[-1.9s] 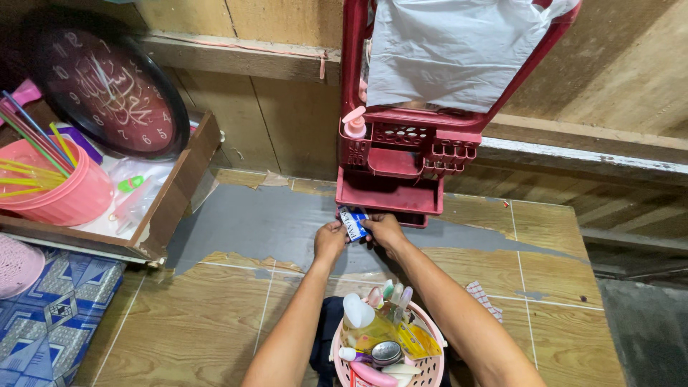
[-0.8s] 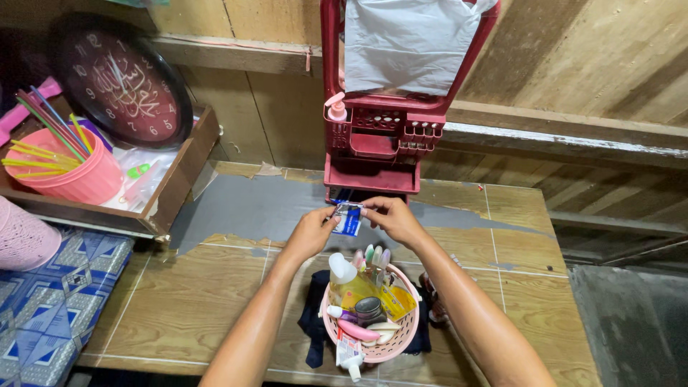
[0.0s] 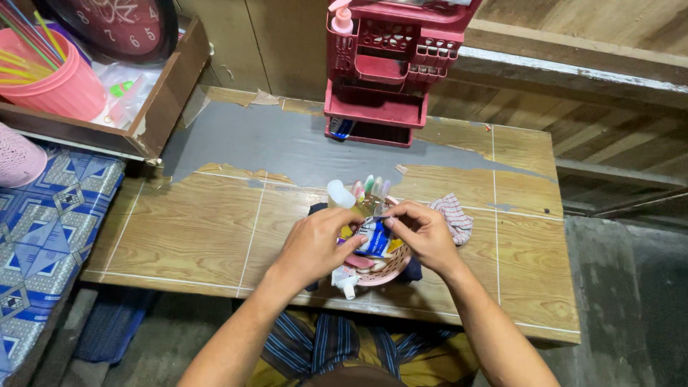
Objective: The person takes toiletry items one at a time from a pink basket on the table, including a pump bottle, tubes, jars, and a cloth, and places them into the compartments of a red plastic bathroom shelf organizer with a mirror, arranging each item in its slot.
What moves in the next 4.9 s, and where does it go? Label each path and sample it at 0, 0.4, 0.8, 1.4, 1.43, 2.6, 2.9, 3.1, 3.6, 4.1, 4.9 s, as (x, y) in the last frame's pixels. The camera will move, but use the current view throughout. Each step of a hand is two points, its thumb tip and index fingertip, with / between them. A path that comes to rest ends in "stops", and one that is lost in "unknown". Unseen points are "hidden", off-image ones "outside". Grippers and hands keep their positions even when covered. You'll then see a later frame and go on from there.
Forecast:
blue and white sachet: (373, 235) (373, 257) (376, 269) stops
blue and white sachet: (342, 128) (342, 128) (342, 128) (342, 128) (342, 128) (342, 129) (342, 130) (342, 132) (351, 134) (354, 154) (369, 158)
left hand: (362, 239)/(359, 221) (357, 253)/(362, 244) (366, 268)/(370, 254) (337, 234)/(337, 220) (333, 228)/(333, 215) (341, 136)/(336, 122) (341, 137)/(337, 121) (339, 136)/(337, 122) (338, 124)/(334, 122) (349, 152)/(349, 152) (352, 162)/(357, 151)
right hand: (389, 223)/(384, 219) (388, 265)/(383, 246) (387, 279)/(386, 266) (398, 239)/(397, 228) (401, 230)/(399, 220) (350, 115)/(341, 123) (345, 109)/(339, 116) (338, 115)/(336, 122) (350, 126)/(349, 134) (353, 152)/(353, 165) (377, 168)/(379, 142)

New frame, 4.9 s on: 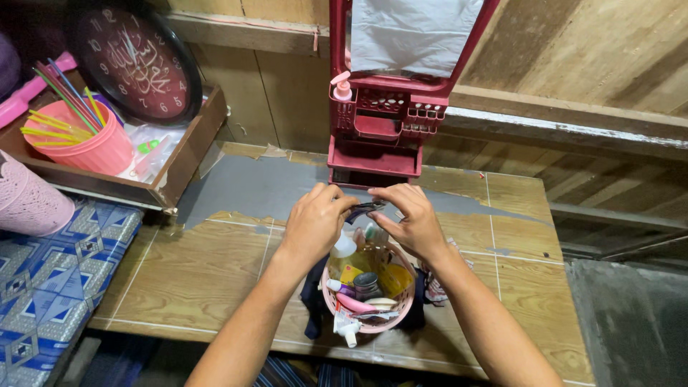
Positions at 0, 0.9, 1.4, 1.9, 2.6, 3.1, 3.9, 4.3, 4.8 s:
blue and white sachet: (365, 207) (369, 307) (369, 310) (371, 315) (369, 314) (371, 315) hidden hidden hidden
left hand: (350, 212)/(354, 202) (351, 309)/(356, 296) (355, 315)/(356, 305) (355, 319)/(355, 311) (355, 313)/(354, 301) (315, 232)/(312, 228) (341, 183)/(335, 166) (345, 178)/(338, 165) (339, 182)/(336, 175)
right hand: (373, 216)/(374, 193) (387, 312)/(384, 298) (389, 313)/(386, 304) (387, 322)/(385, 315) (382, 328)/(379, 311) (404, 228)/(398, 221) (350, 176)/(355, 171) (347, 171)/(350, 171) (333, 156)/(332, 154)

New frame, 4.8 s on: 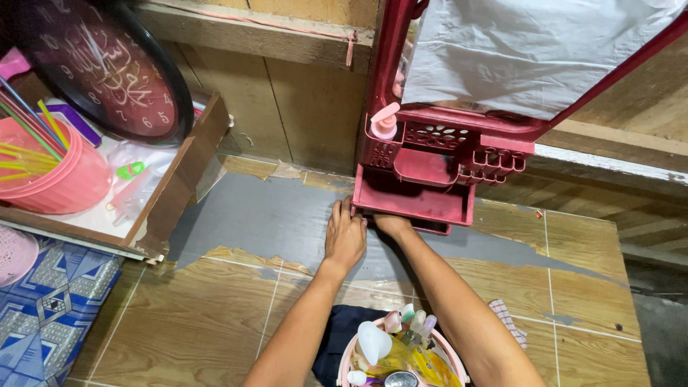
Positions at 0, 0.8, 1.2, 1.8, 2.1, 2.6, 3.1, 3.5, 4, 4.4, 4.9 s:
white and maroon sachet: hidden hidden hidden hidden hidden (377, 220) (387, 245) (402, 259) (437, 345) outside outside
left hand: (365, 221)/(361, 211) (364, 223)/(360, 208) (364, 223)/(359, 205) (364, 222)/(360, 206) (364, 222)/(360, 206) (365, 227)/(361, 209) (384, 242)/(380, 242) (399, 264)/(398, 253) (445, 355)/(437, 328) outside outside
right hand: (359, 190)/(358, 184) (358, 189)/(359, 179) (355, 189)/(354, 181) (364, 183)/(365, 170) (365, 179)/(363, 169) (384, 197)/(384, 204) (389, 240)/(389, 243) (406, 263)/(404, 256) (445, 341)/(442, 327) outside outside

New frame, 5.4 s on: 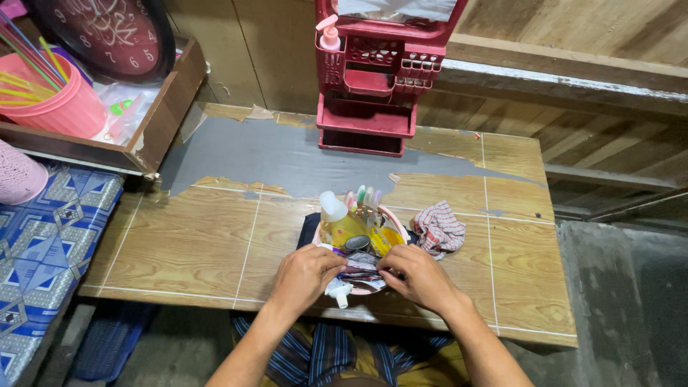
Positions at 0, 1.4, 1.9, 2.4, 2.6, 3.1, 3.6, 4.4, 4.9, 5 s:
red and white checked cloth: (437, 228) (435, 226) (453, 221) (452, 209) (452, 204) (454, 189) (416, 172) (382, 119) (364, 123) (351, 122)
left hand: (342, 270)/(343, 263) (438, 270)/(427, 252) (443, 220)/(446, 210) (438, 195)/(446, 205) (443, 207)/(442, 202) (443, 187)/(447, 181) (417, 153)/(406, 158) (325, 118)/(307, 104) (321, 113)/(324, 117) (320, 113)/(324, 118)
right hand: (384, 276)/(382, 268) (426, 246)/(436, 232) (455, 242)/(455, 235) (453, 207)/(449, 197) (462, 196)/(449, 197) (470, 192)/(459, 171) (420, 171)/(419, 157) (377, 139)/(389, 112) (351, 121)/(357, 105) (340, 122)/(341, 108)

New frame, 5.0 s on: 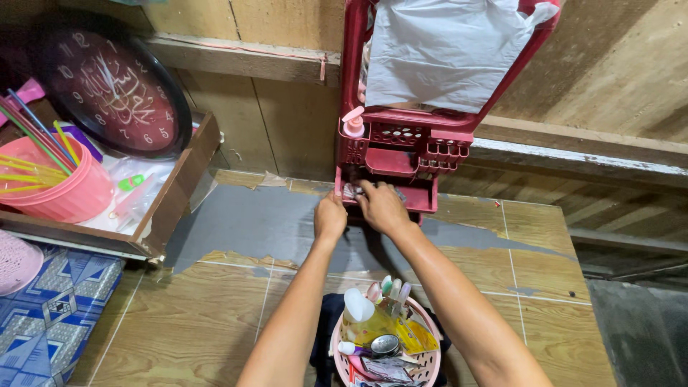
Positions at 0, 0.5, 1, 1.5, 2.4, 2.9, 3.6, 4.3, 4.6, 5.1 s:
red and white checked cloth: (368, 192) (383, 193) (395, 193) (351, 190) (399, 192) (352, 191) (395, 192) (373, 194) (405, 190) (382, 187)
right hand: (358, 197)/(359, 182) (376, 200)/(371, 190) (389, 196)/(388, 187) (349, 192)/(344, 177) (399, 198)/(401, 186) (360, 201)/(356, 188) (389, 196)/(391, 190) (381, 203)/(377, 192) (417, 189)/(416, 179) (395, 177)/(395, 163)

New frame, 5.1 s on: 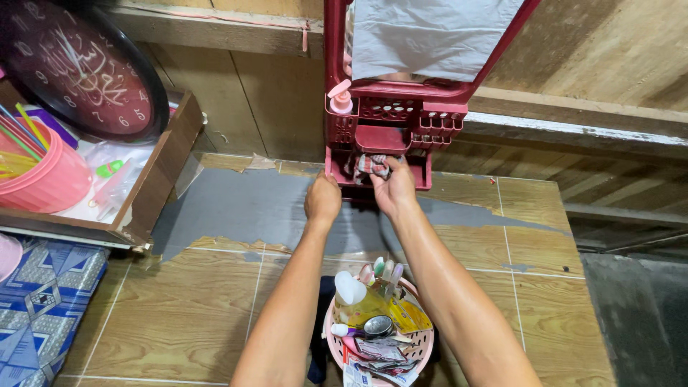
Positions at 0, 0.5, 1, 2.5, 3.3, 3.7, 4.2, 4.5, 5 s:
red and white checked cloth: (373, 167) (379, 167) (386, 166) (402, 163) (382, 164) (386, 173) (396, 124) (385, 127) (389, 131)
left hand: (331, 174)/(329, 173) (330, 173)/(329, 171) (331, 173)/(327, 167) (332, 172)/(329, 166) (332, 171)/(328, 164) (332, 169)/(329, 167) (354, 138)/(316, 109) (359, 125)/(321, 96) (363, 102)/(323, 81)
right hand: (386, 155)/(387, 141) (398, 153)/(393, 142) (398, 151)/(398, 144) (415, 151)/(412, 143) (398, 158)/(391, 147) (406, 170)/(401, 161) (402, 148)/(407, 127) (375, 151)/(379, 123) (371, 153)/(372, 128)

